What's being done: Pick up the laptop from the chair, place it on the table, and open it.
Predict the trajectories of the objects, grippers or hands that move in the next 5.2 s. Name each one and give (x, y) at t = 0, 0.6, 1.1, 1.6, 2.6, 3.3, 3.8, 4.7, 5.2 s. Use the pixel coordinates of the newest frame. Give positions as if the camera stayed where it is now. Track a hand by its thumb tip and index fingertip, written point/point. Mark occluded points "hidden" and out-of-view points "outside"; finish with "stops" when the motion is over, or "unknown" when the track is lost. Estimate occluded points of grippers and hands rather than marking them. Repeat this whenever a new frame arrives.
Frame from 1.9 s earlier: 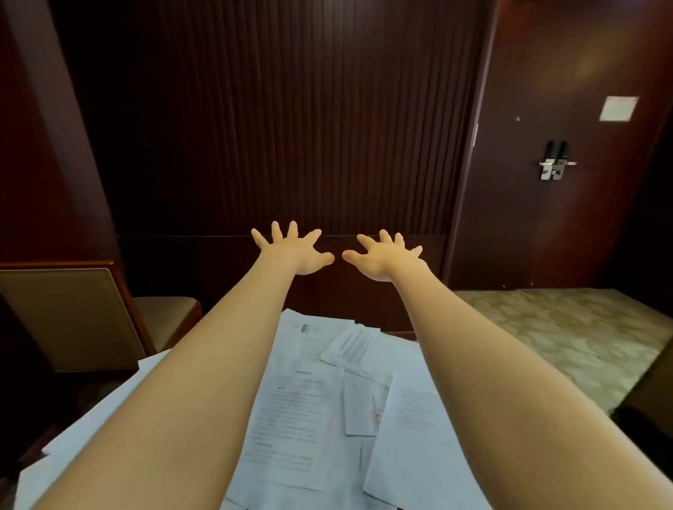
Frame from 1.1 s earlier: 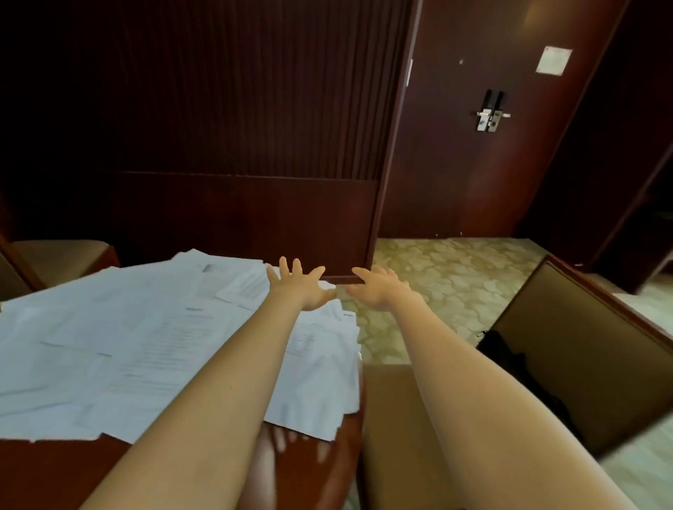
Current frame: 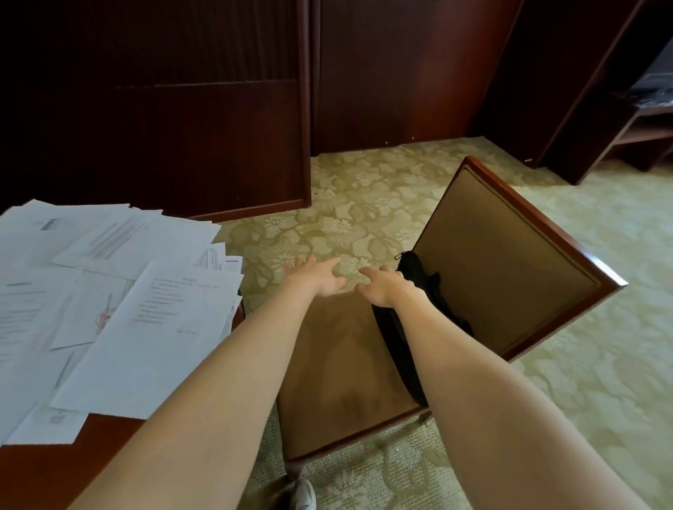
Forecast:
black laptop bag: (433, 305) (433, 305) (433, 313) (430, 321) (428, 315) (426, 309) (430, 308) (440, 313) (436, 304)
left hand: (343, 278)/(337, 254) (377, 259)/(367, 246) (409, 264)/(398, 260) (414, 272)/(398, 271) (414, 280)/(395, 278) (409, 265)/(400, 267) (410, 270)/(398, 271) (432, 294)/(430, 283) (440, 317)/(443, 313)
right hand: (356, 284)/(360, 267) (410, 268)/(406, 260) (413, 257)/(408, 250) (400, 256)/(401, 261) (401, 251)/(402, 252) (396, 250)/(407, 245) (407, 251)/(411, 249) (439, 291)/(433, 286) (454, 316)/(448, 311)

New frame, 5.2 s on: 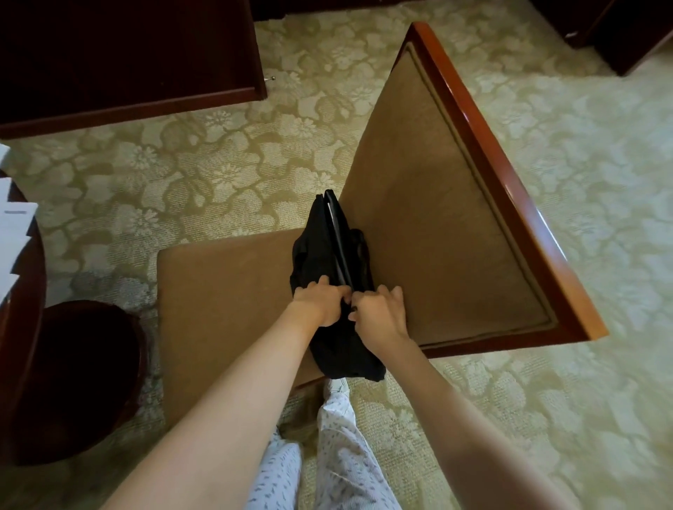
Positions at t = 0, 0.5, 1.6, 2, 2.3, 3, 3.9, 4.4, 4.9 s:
black laptop bag: (333, 284) (335, 293) (325, 293) (322, 298) (318, 291) (327, 289) (325, 317) stops
silver HP laptop: (336, 242) (336, 242) (336, 242) (342, 273) (341, 274) (338, 261) (358, 149) (267, 115) outside
left hand: (337, 302)/(350, 290) (361, 349)/(371, 341) (351, 347)/(345, 355) (316, 306)/(307, 278) (311, 290)/(293, 249) (316, 275)/(300, 226) (323, 163)/(326, 173) (240, 112)/(248, 133) outside
right hand: (353, 304)/(350, 294) (380, 352)/(378, 352) (382, 391)/(385, 386) (354, 313)/(353, 290) (354, 290)/(357, 276) (324, 275)/(336, 270) (344, 84)/(388, 74) (278, 10)/outside outside

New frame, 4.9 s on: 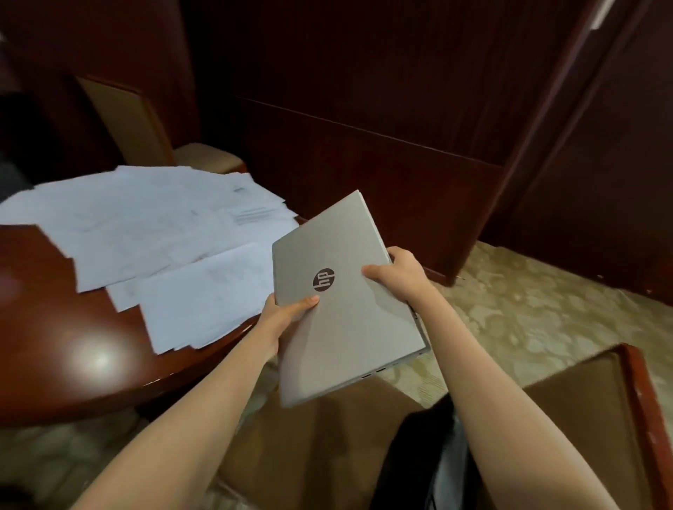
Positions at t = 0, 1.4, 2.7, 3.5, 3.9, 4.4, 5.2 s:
silver HP laptop: (339, 297) outside (26, 324) (35, 324) stops
left hand: (324, 294)/(305, 288) outside outside (16, 268)/(15, 257) (67, 257)/(85, 247) (95, 276)/(126, 258) (73, 265)/(91, 249)
right hand: (362, 268)/(369, 258) (34, 308)/(35, 299) (66, 291)/(66, 293) (91, 264)/(96, 256) (105, 268)/(128, 252) (110, 275)/(138, 261) (95, 292)/(123, 277)

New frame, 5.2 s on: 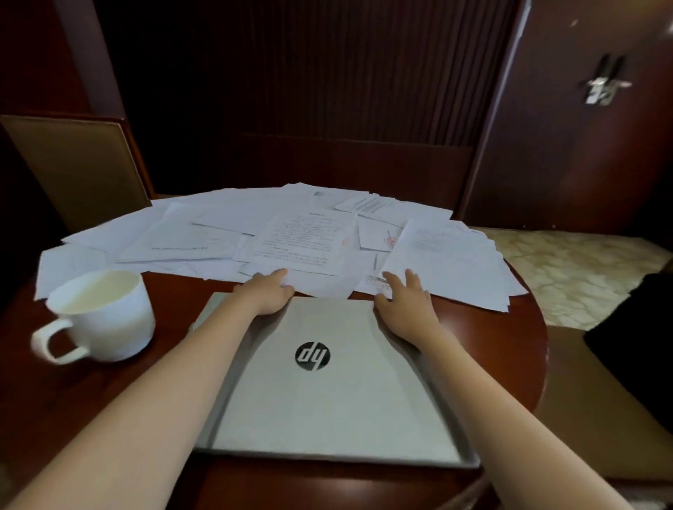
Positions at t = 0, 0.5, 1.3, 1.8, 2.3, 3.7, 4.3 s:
silver HP laptop: (326, 373) (316, 364) (303, 349) (294, 355) (291, 362) (296, 331) (299, 296)
left hand: (292, 285)/(284, 267) (235, 314)/(206, 300) (221, 305)/(209, 310) (214, 331)/(207, 309) (198, 336)/(197, 314) (207, 330)/(213, 305) (214, 315)/(217, 291)
right hand: (380, 292)/(386, 268) (390, 324)/(412, 325) (390, 315)/(392, 322) (287, 378)/(287, 352) (264, 417)/(274, 371) (274, 295)/(279, 234) (266, 201)/(278, 147)

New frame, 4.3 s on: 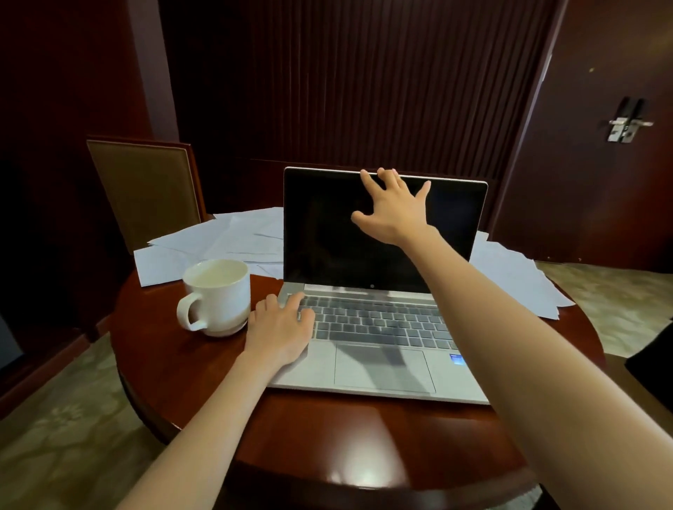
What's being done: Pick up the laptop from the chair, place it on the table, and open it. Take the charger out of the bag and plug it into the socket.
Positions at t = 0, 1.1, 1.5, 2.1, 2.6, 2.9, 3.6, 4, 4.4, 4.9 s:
silver HP laptop: (379, 289) (371, 292) (371, 295) (372, 294) (370, 291) (367, 300) stops
left hand: (303, 303)/(300, 285) (301, 299)/(305, 285) (302, 293)/(304, 280) (296, 290)/(299, 278) (304, 294)/(305, 281) (336, 298)/(322, 281) (390, 274)/(381, 263) (449, 275)/(435, 263) (558, 265)/(534, 252) (654, 280)/(619, 270)
right hand: (352, 208)/(363, 165) (341, 212)/(356, 178) (398, 261)/(408, 231) (452, 304)/(456, 287) (434, 304)/(441, 292) (415, 310)/(421, 294) (411, 290)/(418, 278) (469, 287)/(474, 280) (564, 283)/(556, 273) (668, 305)/(652, 296)

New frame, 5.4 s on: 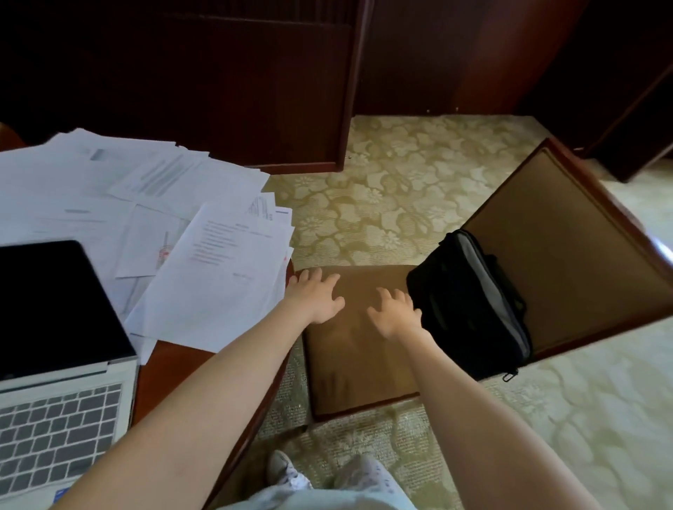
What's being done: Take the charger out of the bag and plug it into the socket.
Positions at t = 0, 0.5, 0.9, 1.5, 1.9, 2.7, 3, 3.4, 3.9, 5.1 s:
black laptop bag: (470, 305) (470, 305) (462, 312) (465, 303) (463, 298) (494, 297) (525, 288) (530, 274) (530, 274) hidden
black charger with cable: hidden hidden (493, 310) (493, 310) (450, 289) (505, 257) (555, 207) (560, 159) (570, 111) (405, 53)
left hand: (342, 294)/(337, 269) (431, 277)/(422, 255) (482, 288)/(482, 270) (452, 292)/(457, 291) (448, 296)/(452, 293) (476, 262)/(464, 247) (521, 254)/(508, 214) (511, 157)/(515, 182) (540, 76)/(538, 78) outside/(365, 47)
right hand: (369, 306)/(379, 285) (446, 285)/(449, 268) (499, 290)/(491, 287) (459, 307)/(472, 299) (428, 304)/(435, 321) (471, 257)/(481, 264) (510, 209)/(524, 216) (536, 119)/(538, 128) (559, 37)/(541, 62) outside

